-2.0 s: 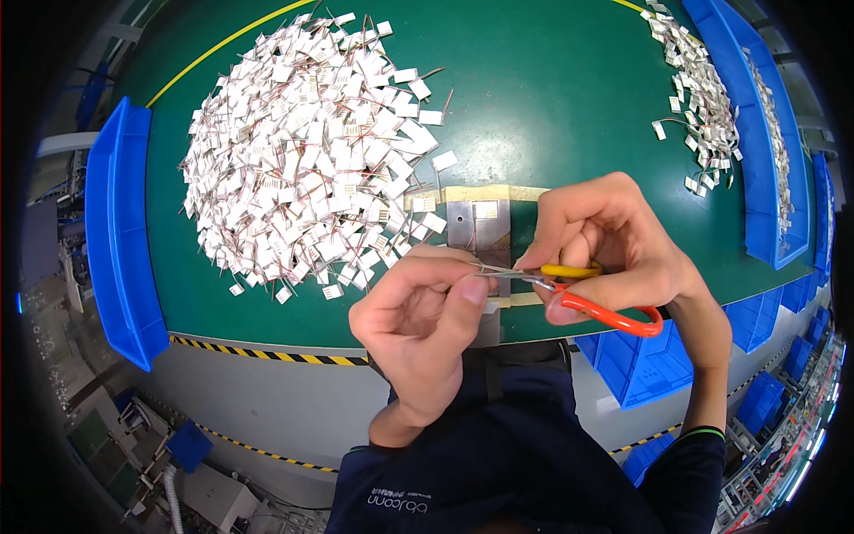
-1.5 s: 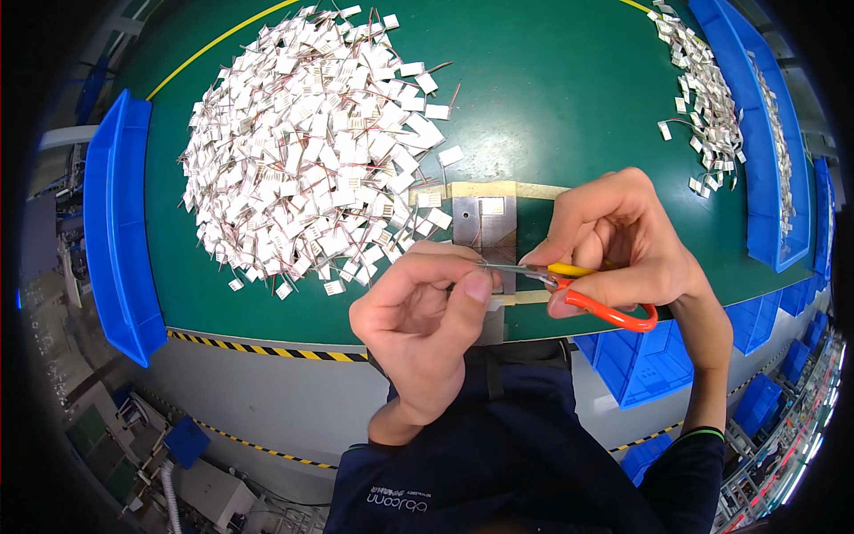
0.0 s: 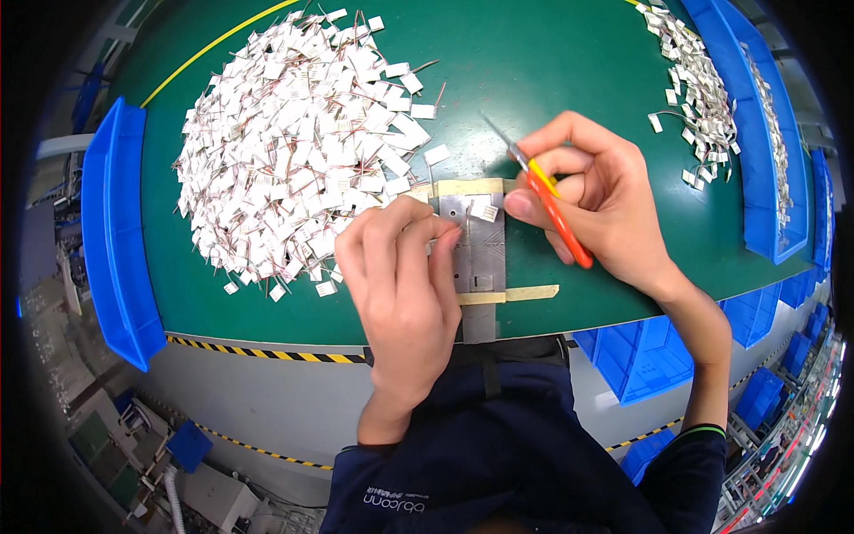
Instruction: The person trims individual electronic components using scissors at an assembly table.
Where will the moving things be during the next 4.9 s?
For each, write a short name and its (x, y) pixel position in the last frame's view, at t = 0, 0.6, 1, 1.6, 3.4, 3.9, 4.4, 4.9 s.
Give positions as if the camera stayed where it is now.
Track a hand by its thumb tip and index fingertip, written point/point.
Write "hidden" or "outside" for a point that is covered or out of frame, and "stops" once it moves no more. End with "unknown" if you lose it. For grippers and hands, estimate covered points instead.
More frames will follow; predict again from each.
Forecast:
orange and yellow scissors: (540, 190) (525, 205) (522, 209) (528, 210) (506, 215) (524, 212) (540, 202) (530, 203)
white component with wires: (483, 210) (507, 253) (497, 258) (511, 269) (473, 276) (489, 270) (505, 256) (498, 260)
left hand: (447, 237)/(442, 229) (480, 258)/(475, 240) (469, 252)/(466, 247) (479, 271)/(473, 243) (276, 487)/(253, 500) (362, 450)/(214, 472) (234, 450)/(199, 450) outside/(206, 509)
right hand: (520, 198)/(520, 162) (500, 235)/(498, 179) (499, 242)/(495, 188) (514, 253)/(499, 196) (504, 267)/(487, 202) (506, 265)/(487, 205) (521, 253)/(505, 196) (516, 260)/(496, 195)

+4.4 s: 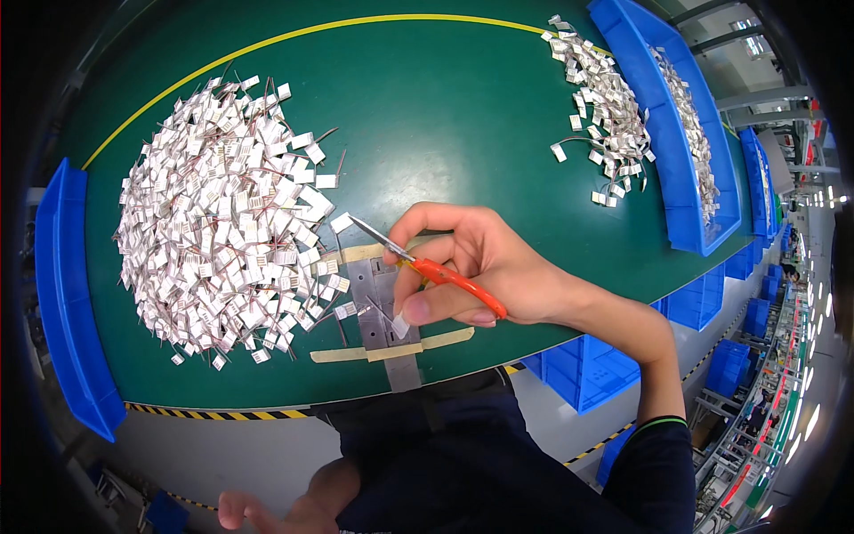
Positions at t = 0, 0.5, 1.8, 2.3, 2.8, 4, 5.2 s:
orange and yellow scissors: (426, 267) (416, 270) (418, 262) (421, 257) (419, 259) (440, 261) (437, 293)
white component with wires: (400, 324) (395, 329) (398, 323) (398, 318) (395, 319) (388, 298) (387, 328)
left hand: (216, 528)/(185, 531) outside outside outside outside (381, 320)/(368, 298) (367, 321)/(360, 312)
right hand: (413, 321)/(393, 266) (411, 327)/(384, 267) (412, 316)/(385, 256) (416, 303)/(383, 253) (408, 313)/(383, 250) (403, 297)/(406, 230) (407, 328)/(401, 262)

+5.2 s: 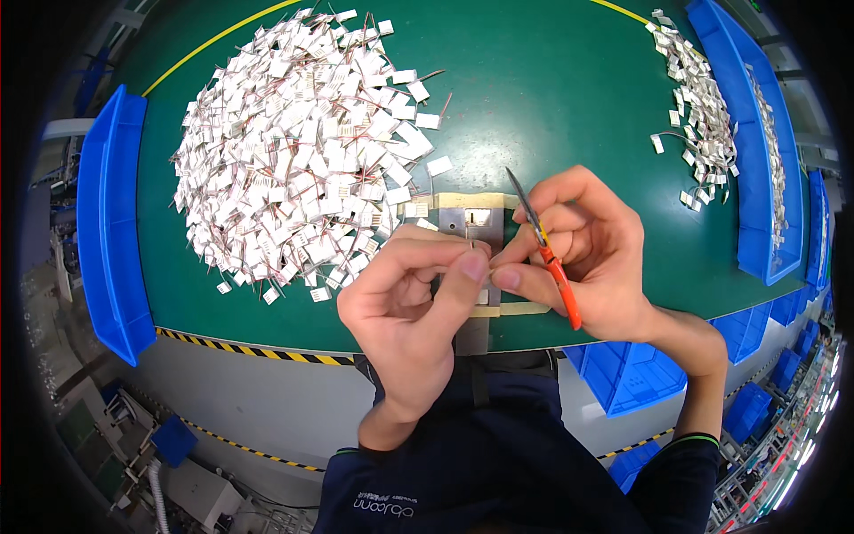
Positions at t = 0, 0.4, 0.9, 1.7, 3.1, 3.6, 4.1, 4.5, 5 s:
orange and yellow scissors: (546, 250) (542, 265) (548, 300) (544, 300) (537, 189) (621, 153) (716, 144) (681, 147) (694, 142)
white component with wires: (488, 274) (485, 300) (479, 325) (475, 329) hidden hidden hidden hidden hidden
left hand: (471, 261)/(466, 250) (464, 274)/(456, 273) (466, 297)/(456, 301) (466, 301)/(453, 307) (399, 265)/(402, 239) (348, 248)/(353, 216) (395, 261)/(392, 228) (394, 250)/(380, 209) (363, 242)/(353, 216)
right hand: (506, 280)/(517, 209) (520, 302)/(512, 233) (546, 327)/(521, 291) (552, 307)/(520, 289) (522, 197)/(528, 159) (613, 146)/(621, 111) (708, 120)/(724, 111) (660, 143)/(680, 118) (689, 136)/(705, 114)

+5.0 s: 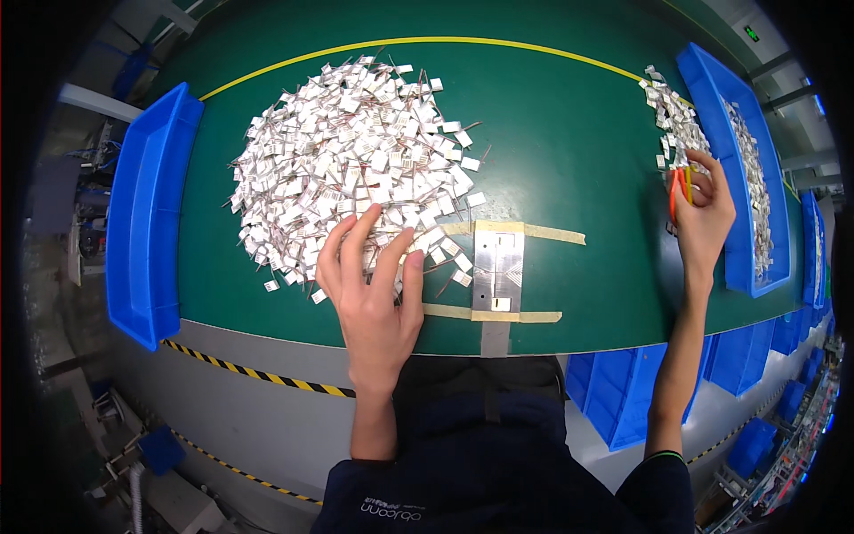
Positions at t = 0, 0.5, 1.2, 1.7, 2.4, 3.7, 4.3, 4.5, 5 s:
orange and yellow scissors: (678, 180) (708, 196) (531, 249) (528, 230) (518, 218) (554, 283) (552, 287) stops
white component with wires: hidden hidden (515, 274) (498, 304) (503, 307) (508, 306) stops
left hand: (410, 256)/(405, 234) (325, 257)/(316, 235) (491, 295)/(502, 277) (483, 291)/(493, 272) (485, 302)/(486, 284) (480, 328)/(487, 292) stops
right hand: (673, 175)/(686, 155) (695, 180)/(717, 161) (518, 265)/(511, 223) (524, 241)/(522, 207) (514, 245)/(513, 198) (555, 285)/(546, 282) (553, 288)/(542, 284) (554, 288)/(540, 280) (547, 294)/(544, 287)

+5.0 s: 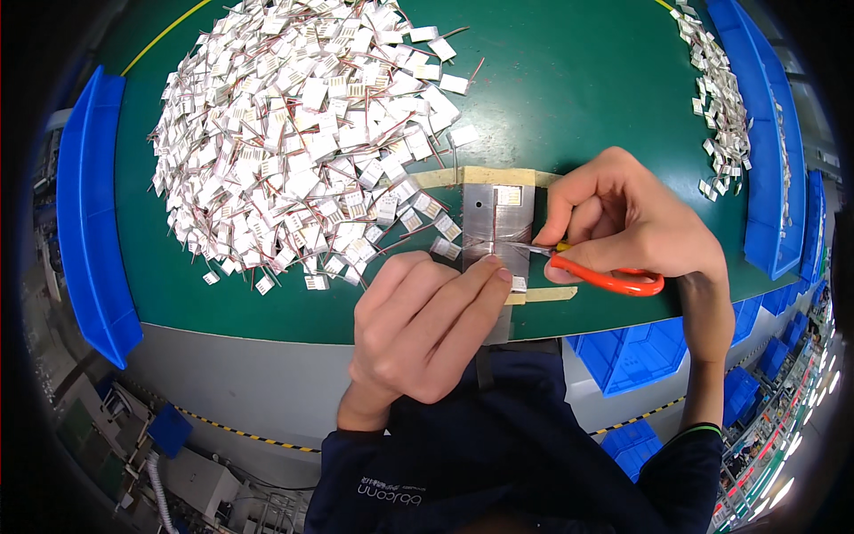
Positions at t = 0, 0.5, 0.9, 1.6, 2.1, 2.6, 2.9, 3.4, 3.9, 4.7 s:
orange and yellow scissors: (566, 260) (574, 225) (547, 227) (550, 244) (538, 256) (568, 231) (565, 237) (556, 256) (558, 275) (573, 307)
white component with wires: (518, 283) (512, 291) (506, 286) (508, 260) (496, 287) (511, 262) (514, 266) (511, 291) (510, 327) (504, 338)
left hand: (477, 304)/(488, 267) (477, 308)/(491, 278) (471, 277)/(474, 264) (489, 266)/(482, 257) (471, 267)/(468, 261) (488, 273)/(487, 250) (491, 268)/(490, 249) (497, 273)/(492, 262) (491, 292)/(486, 290) (493, 303)/(482, 308)
right hand: (560, 266)/(556, 255) (554, 277)/(541, 227) (520, 276)/(519, 206) (521, 275)/(528, 201) (520, 286)/(515, 231) (531, 280)/(535, 202) (532, 281)/(531, 206) (524, 297)/(527, 220) (546, 325)/(529, 241) (567, 326)/(557, 301)

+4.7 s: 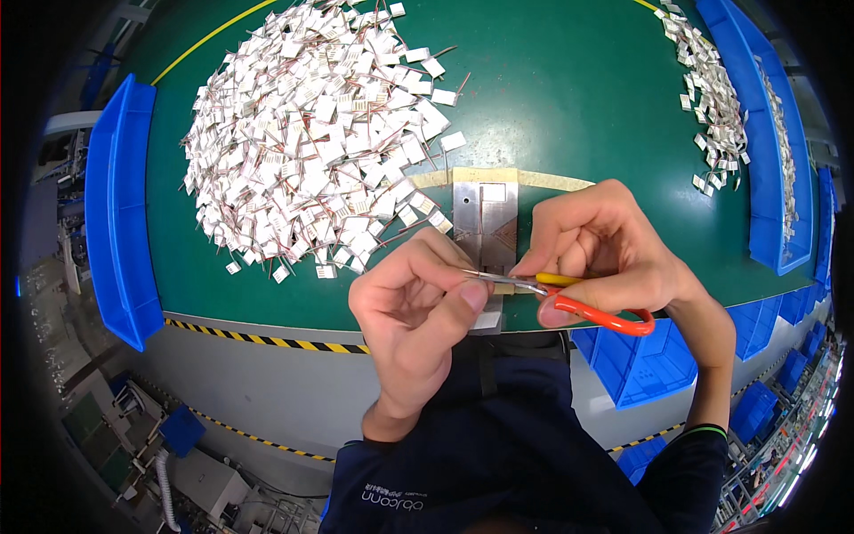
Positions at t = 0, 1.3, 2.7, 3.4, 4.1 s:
orange and yellow scissors: (555, 292) (571, 222) (570, 205) (587, 176) (561, 194)
white component with wires: hidden hidden hidden (481, 156) (526, 221)
left hand: (477, 286)/(467, 290) (398, 236)/(354, 221) (441, 194)/(476, 182) (461, 170)/(472, 141) (501, 217)/(510, 193)
right hand: (549, 311)/(539, 287) (556, 240)/(544, 219) (547, 215)/(537, 201) (557, 184)/(551, 166) (543, 231)/(522, 171)

